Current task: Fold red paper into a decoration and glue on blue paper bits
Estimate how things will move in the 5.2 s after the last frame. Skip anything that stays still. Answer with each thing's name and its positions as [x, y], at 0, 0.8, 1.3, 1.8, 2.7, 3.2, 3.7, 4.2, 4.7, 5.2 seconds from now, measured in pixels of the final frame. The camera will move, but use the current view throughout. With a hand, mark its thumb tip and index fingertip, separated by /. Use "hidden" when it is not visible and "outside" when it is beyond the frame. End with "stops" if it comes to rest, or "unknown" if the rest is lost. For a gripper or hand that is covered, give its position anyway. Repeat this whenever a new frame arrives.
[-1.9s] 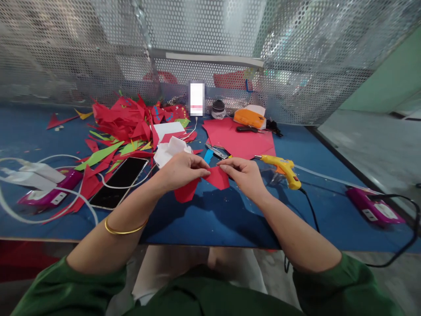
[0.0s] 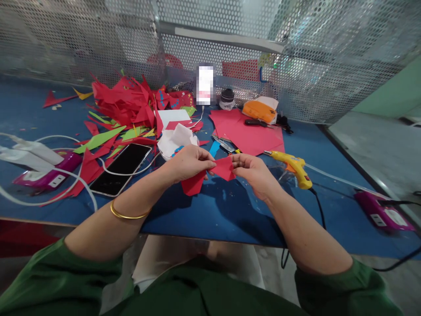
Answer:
yellow hot glue gun: [294, 165] [294, 165] [294, 165] [294, 165] [304, 157] [309, 134] [265, 151] [255, 164] [252, 165] [251, 165]
left hand: [217, 165]/[216, 169] [223, 170]/[221, 175] [221, 164]/[218, 168] [222, 163]/[219, 168] [221, 160]/[219, 163] [221, 159]/[220, 162] [217, 154]/[216, 159] stops
right hand: [232, 172]/[225, 164] [227, 164]/[228, 161] [225, 176]/[222, 165] [234, 163]/[239, 158] [301, 165]/[302, 166] [293, 144]/[285, 144] [256, 163]/[247, 161] [245, 173]/[239, 172] [241, 176]/[240, 177] [239, 174]/[245, 182]

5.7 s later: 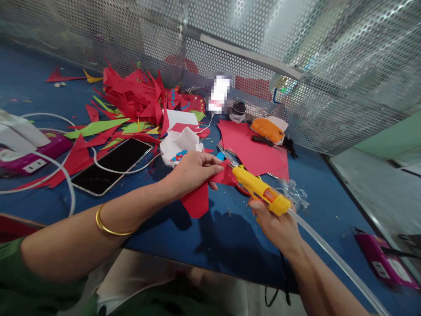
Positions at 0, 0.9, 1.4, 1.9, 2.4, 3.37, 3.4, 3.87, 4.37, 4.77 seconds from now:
red paper cutout: [209, 184] [208, 185] [208, 185] [208, 185] [208, 185] [209, 182] [209, 182] [209, 183] [210, 184] [214, 195]
yellow hot glue gun: [261, 190] [261, 189] [262, 190] [262, 190] [261, 192] [271, 178] [270, 177] [276, 178] [294, 186] [294, 189]
left hand: [223, 168]/[225, 172] [223, 169]/[224, 173] [224, 169]/[224, 173] [224, 168]/[225, 172] [225, 168]/[225, 172] [225, 167]/[223, 170] [225, 167]/[223, 170] [227, 168]/[225, 171] [229, 170]/[226, 172] [232, 183]/[232, 187]
right hand: [247, 197]/[253, 209] [248, 198]/[257, 215] [247, 198]/[249, 207] [247, 197]/[245, 199] [246, 200]/[243, 199] [258, 183]/[251, 182] [257, 185]/[251, 181] [266, 189]/[265, 184] [297, 195]/[304, 190] [302, 197]/[312, 195]

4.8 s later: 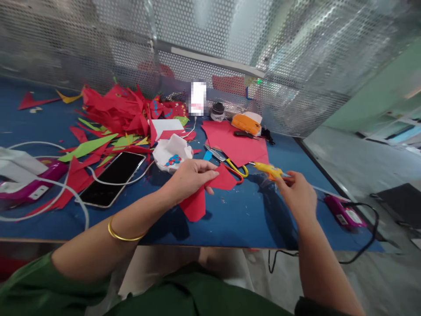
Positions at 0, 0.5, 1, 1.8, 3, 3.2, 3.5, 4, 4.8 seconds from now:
red paper cutout: [206, 187] [163, 198] [168, 197] [168, 195] [205, 184] [210, 186] [207, 189] stops
left hand: [218, 175]/[220, 178] [175, 181]/[179, 169] [170, 187]/[177, 172] [170, 185]/[177, 170] [211, 175]/[216, 175] [218, 177]/[221, 178] [219, 177]/[217, 180] [218, 179]/[217, 182] [221, 180]/[218, 182]
right hand: [277, 176]/[286, 173] [201, 161]/[198, 160] [171, 162]/[167, 166] [170, 161]/[170, 163] [228, 164]/[227, 169] [227, 167]/[226, 173] [223, 171]/[223, 177] [221, 173]/[221, 179] [226, 172]/[228, 177]

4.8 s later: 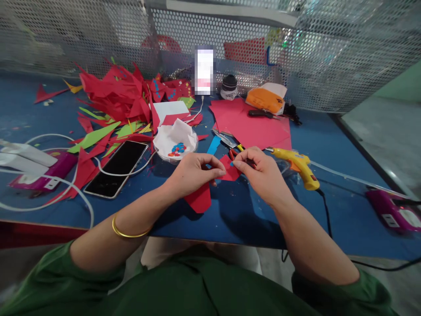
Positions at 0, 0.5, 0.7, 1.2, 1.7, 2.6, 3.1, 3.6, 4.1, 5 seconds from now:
left hand: [227, 172]/[224, 174] [224, 169]/[222, 164] [225, 171]/[225, 168] [226, 172]/[226, 172] [226, 172]/[226, 172] [225, 174]/[223, 178] [223, 176]/[222, 180] [221, 173]/[216, 180] [226, 177]/[218, 182] [224, 171]/[215, 176]
right hand: [234, 162]/[236, 167] [231, 166]/[233, 172] [230, 164]/[232, 169] [230, 165]/[233, 170] [230, 162]/[233, 161] [229, 165]/[231, 161] [223, 169]/[228, 165] [222, 168]/[227, 162] [225, 167]/[229, 164] [299, 163]/[299, 173]

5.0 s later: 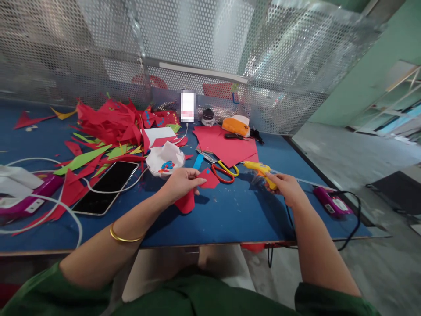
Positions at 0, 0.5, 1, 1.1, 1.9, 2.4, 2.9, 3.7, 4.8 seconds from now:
yellow hot glue gun: [262, 171] [264, 160] [249, 155] [241, 155] [231, 178] stops
small blue paper dot: [208, 172] [207, 172] [204, 169] [204, 168] [199, 163] stops
left hand: [207, 180]/[201, 185] [207, 180]/[201, 184] [206, 178]/[203, 182] [206, 178]/[202, 181] [201, 172]/[198, 177] stops
right hand: [262, 171]/[265, 179] [264, 167]/[259, 170] [238, 163]/[239, 165] [231, 165]/[231, 166] [224, 187]/[226, 186] [223, 186]/[226, 185] [222, 187]/[227, 187] [222, 186]/[231, 188] [222, 186]/[232, 188]

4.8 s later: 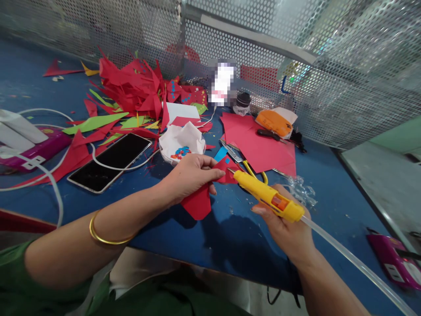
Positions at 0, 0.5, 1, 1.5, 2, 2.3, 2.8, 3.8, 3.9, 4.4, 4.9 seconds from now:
red paper cutout: [210, 185] [210, 186] [210, 185] [211, 185] [210, 185] [210, 185] [210, 185] [210, 184] [212, 185] [213, 189] [190, 166]
yellow hot glue gun: [269, 196] [269, 196] [270, 195] [274, 196] [270, 196] [280, 190] [283, 183] [313, 174] [318, 180] [299, 185] [306, 193]
small blue paper dot: [228, 162] [228, 161] [228, 161] [228, 161] [227, 160] [228, 161] [228, 161] [226, 162] [229, 163] [233, 168] [211, 133]
left hand: [225, 173]/[220, 178] [225, 173]/[220, 178] [225, 173]/[219, 178] [225, 173]/[220, 179] [225, 172]/[221, 178] [225, 173]/[220, 179] [225, 173]/[220, 178] [226, 173]/[221, 176] [228, 174]/[223, 178] [232, 180]/[227, 183] [209, 151]/[205, 155]
right hand: [252, 202]/[264, 207] [253, 203]/[266, 208] [253, 203]/[265, 208] [254, 202]/[265, 206] [252, 203]/[266, 208] [261, 196]/[268, 201] [276, 185]/[264, 195] [302, 186]/[297, 182] [308, 190]/[305, 186] [304, 194]/[314, 187] [319, 190]/[321, 182]

